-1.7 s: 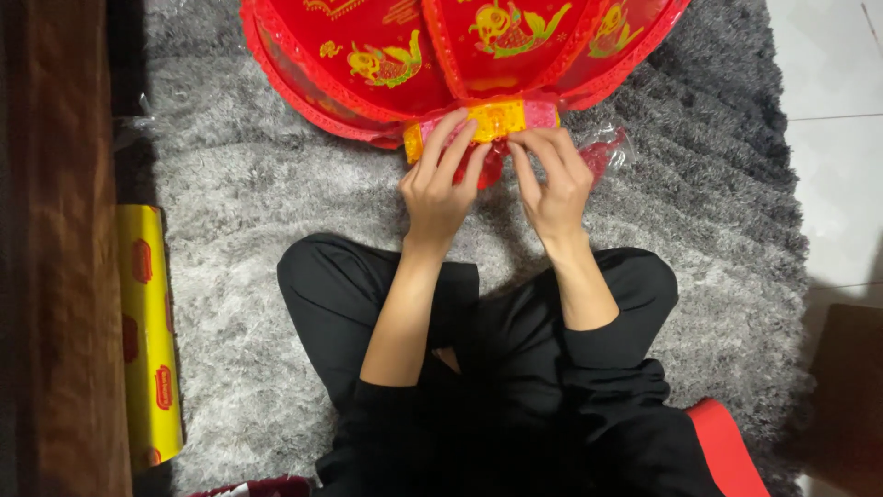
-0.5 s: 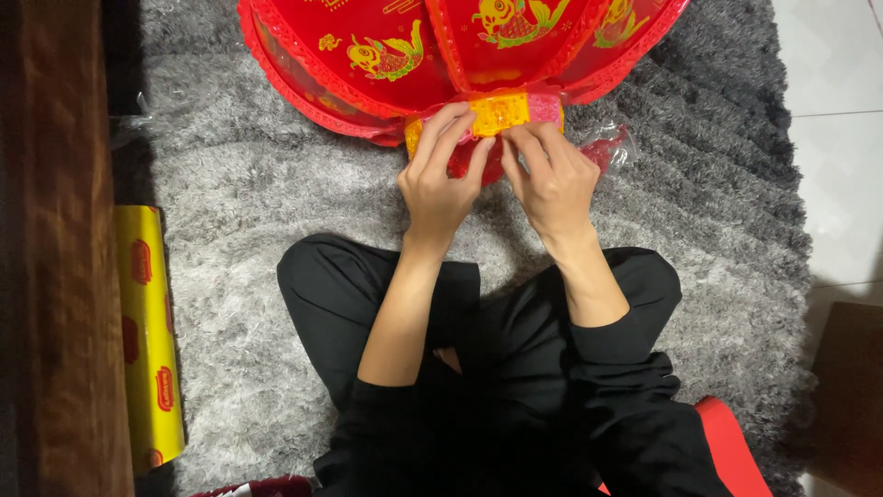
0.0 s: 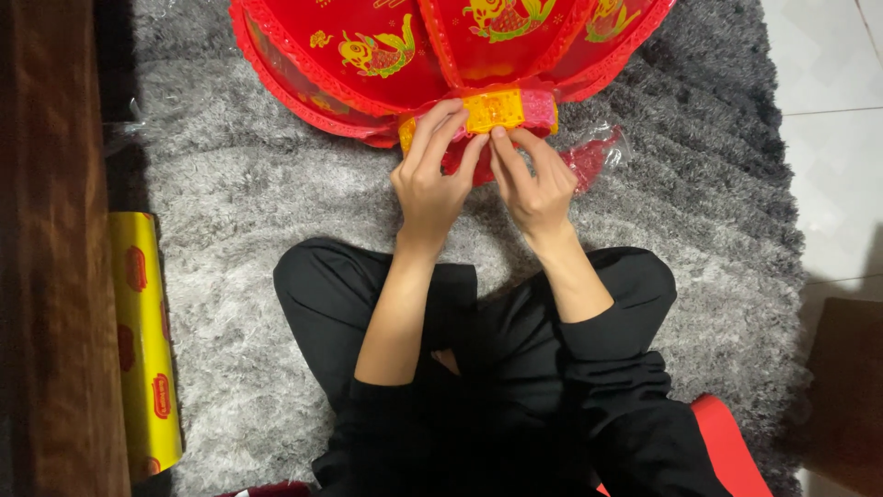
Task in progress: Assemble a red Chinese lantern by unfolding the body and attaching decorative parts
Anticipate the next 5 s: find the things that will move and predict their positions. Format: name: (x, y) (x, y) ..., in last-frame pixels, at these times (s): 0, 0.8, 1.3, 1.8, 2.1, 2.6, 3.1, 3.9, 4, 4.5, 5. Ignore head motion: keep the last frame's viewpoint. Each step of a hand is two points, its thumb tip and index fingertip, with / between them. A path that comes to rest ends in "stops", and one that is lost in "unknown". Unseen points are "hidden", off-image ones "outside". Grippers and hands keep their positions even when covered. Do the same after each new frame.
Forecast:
red Chinese lantern with gold fish: (453, 62) (451, 59) (450, 61) (448, 64) (451, 67) (451, 73) (426, 36) (446, 69) (444, 67) (447, 63) (452, 73)
small clear bag of red ornaments: (593, 156) (593, 156) (593, 156) (593, 156) (593, 156) (593, 156) (593, 156) (568, 172) (572, 170) (564, 178) (505, 219)
small red beaded tassel: (490, 141) (493, 144) (493, 153) (495, 155) (498, 173) hidden hidden (488, 137) stops
left hand: (487, 130)/(469, 111) (485, 133)/(469, 115) (485, 131)/(468, 116) (487, 133)/(471, 116) (488, 133)/(473, 116) (476, 131)/(467, 108) (462, 120)/(467, 96) (473, 114)/(480, 91) (475, 114)/(479, 92) (476, 116)/(480, 94) (476, 120)/(481, 98)
right hand: (498, 140)/(496, 127) (505, 139)/(493, 134) (503, 136)/(491, 140) (505, 146)/(488, 136) (502, 203)/(492, 188) (579, 224)/(578, 210) (628, 145)/(622, 139) (585, 179)/(581, 178) (593, 165)/(589, 164) (571, 163)/(570, 163) (522, 221)/(514, 206)

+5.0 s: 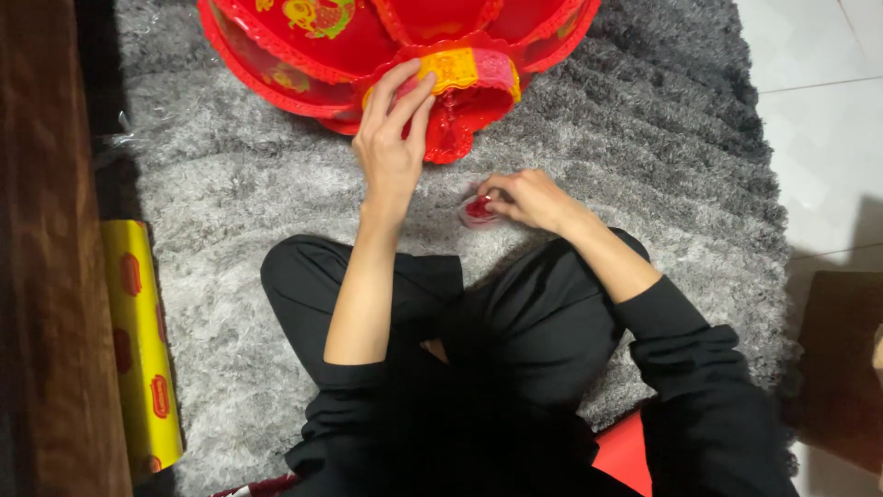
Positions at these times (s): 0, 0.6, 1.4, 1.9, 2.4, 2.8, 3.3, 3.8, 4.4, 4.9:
red Chinese lantern with gold fish: (403, 55) (408, 55) (410, 47) (406, 20) (409, 26) (440, 38) (421, 53) (431, 55) stops
small red beaded tassel: hidden (495, 150) (539, 143) hidden hidden hidden hidden (491, 136) (483, 145) (481, 139)
left hand: (431, 101)/(433, 79) (446, 116)/(435, 104) (439, 110)/(450, 84) (435, 103)/(450, 89) (405, 137)/(413, 128) (410, 119)/(437, 93) (451, 116)/(469, 109) (488, 164)/(483, 139) (476, 147)/(472, 110) (476, 142)/(479, 127)
right hand: (494, 208)/(485, 194) (510, 158)/(504, 141) (505, 128)/(535, 101) (523, 104)/(529, 86) (527, 99)/(534, 79) (515, 112)/(527, 97) (530, 113)/(513, 133) (495, 101)/(492, 105) (494, 134)/(496, 122) (486, 140)/(494, 126)

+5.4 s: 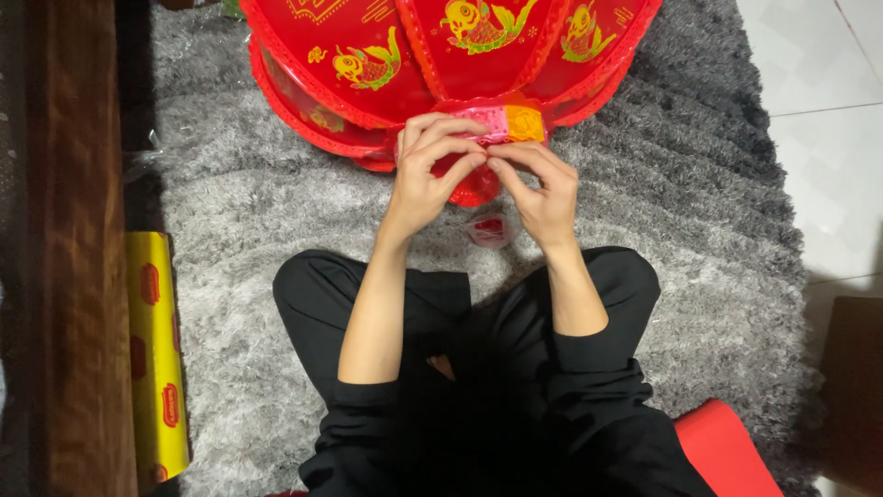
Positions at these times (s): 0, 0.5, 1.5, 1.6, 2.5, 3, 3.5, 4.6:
left hand: (486, 156)/(486, 152) (476, 143)/(469, 103) (473, 140)/(452, 98) (473, 141)/(449, 95) (476, 139)/(459, 106) (481, 140)/(465, 110) (476, 140)/(471, 115) (476, 141)/(475, 118)
right hand: (490, 160)/(490, 152) (493, 138)/(492, 132) (496, 135)/(492, 128) (496, 134)/(492, 124) (490, 146)/(487, 129) (491, 143)/(488, 136) (517, 160)/(506, 144) (490, 138)/(483, 134)

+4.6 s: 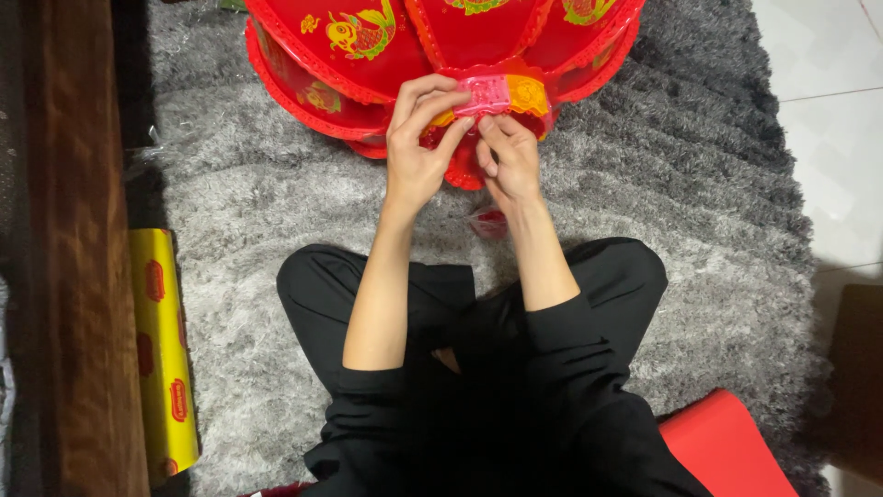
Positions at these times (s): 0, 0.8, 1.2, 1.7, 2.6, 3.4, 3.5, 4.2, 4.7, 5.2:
red Chinese lantern with gold fish: (441, 65) (440, 68) (445, 71) (450, 69) (461, 62) (446, 47) (447, 46) (436, 65) (427, 67) (425, 67)
small red beaded tassel: (479, 131) (482, 171) (481, 149) (481, 149) (481, 149) hidden hidden hidden hidden hidden
left hand: (471, 123)/(469, 99) (468, 124)/(474, 101) (456, 136)/(474, 99) (422, 150)/(407, 127) (408, 160)/(397, 130) (419, 173)/(396, 155) (418, 172)/(396, 151) (465, 121)/(465, 111) (459, 117)/(456, 104) (459, 121)/(456, 107)
right hand: (487, 122)/(479, 118) (489, 183)/(482, 174) (527, 141)/(561, 113) (537, 134)/(558, 111) (535, 147)/(552, 138) (542, 124)/(542, 113) (542, 125)/(544, 113) (529, 152)/(529, 149) (489, 228)/(490, 222) (492, 222)/(499, 224)

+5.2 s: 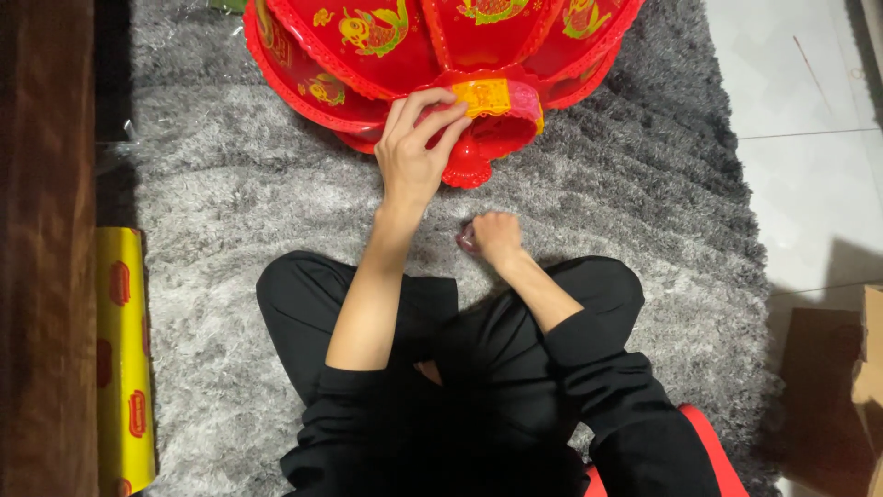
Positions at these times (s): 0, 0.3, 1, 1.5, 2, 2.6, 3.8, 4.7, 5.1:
red Chinese lantern with gold fish: (439, 66) (444, 63) (455, 65) (456, 63) (455, 62) (454, 65) (462, 63) stops
small red beaded tassel: hidden hidden (500, 164) (521, 159) (524, 149) (504, 154) hidden hidden hidden
left hand: (467, 122)/(465, 107) (468, 121)/(467, 108) (489, 130)/(509, 113) (511, 186)/(503, 149) (499, 164)/(498, 159) (494, 161)/(485, 158) (485, 128)/(482, 97) (487, 125)/(482, 99) (493, 125)/(490, 104)
right hand: (483, 229)/(489, 231) (480, 230)/(490, 230) (501, 159)/(496, 144) (512, 162)/(504, 165) (515, 153)/(507, 156) (503, 158)/(500, 151) (508, 122)/(503, 118) (495, 121)/(503, 120) (500, 131)/(500, 123)

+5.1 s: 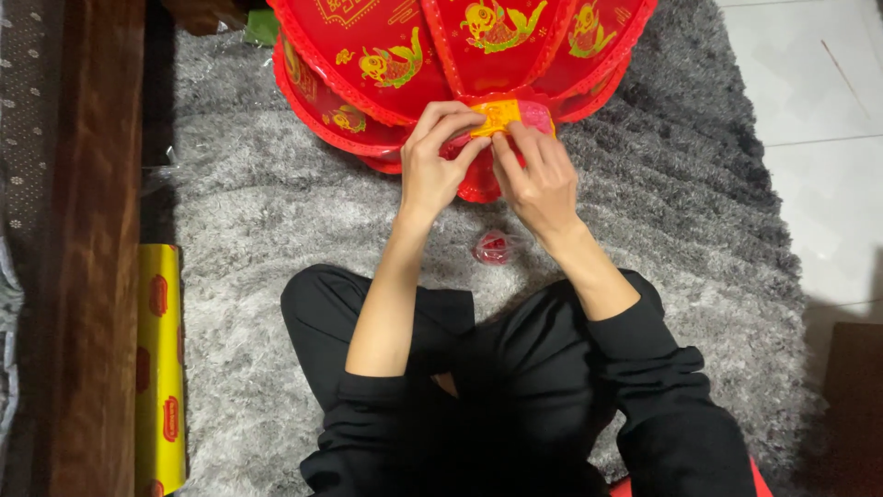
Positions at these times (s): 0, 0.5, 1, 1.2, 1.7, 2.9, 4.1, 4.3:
red Chinese lantern with gold fish: (458, 80) (458, 82) (455, 84) (453, 86) (448, 78) (485, 66) (430, 90) (444, 86)
left hand: (490, 139)/(486, 119) (491, 139)/(491, 124) (485, 142)/(486, 124) (484, 142)/(486, 124) (465, 141)/(466, 123) (449, 150)/(445, 133) (455, 144)/(441, 131) (460, 145)/(453, 130)
right hand: (498, 144)/(497, 136) (500, 145)/(492, 137) (496, 156)/(488, 145) (525, 167)/(518, 158) (523, 152)/(533, 147) (565, 147)/(576, 132) (560, 142)/(568, 100) (554, 144)/(573, 107)

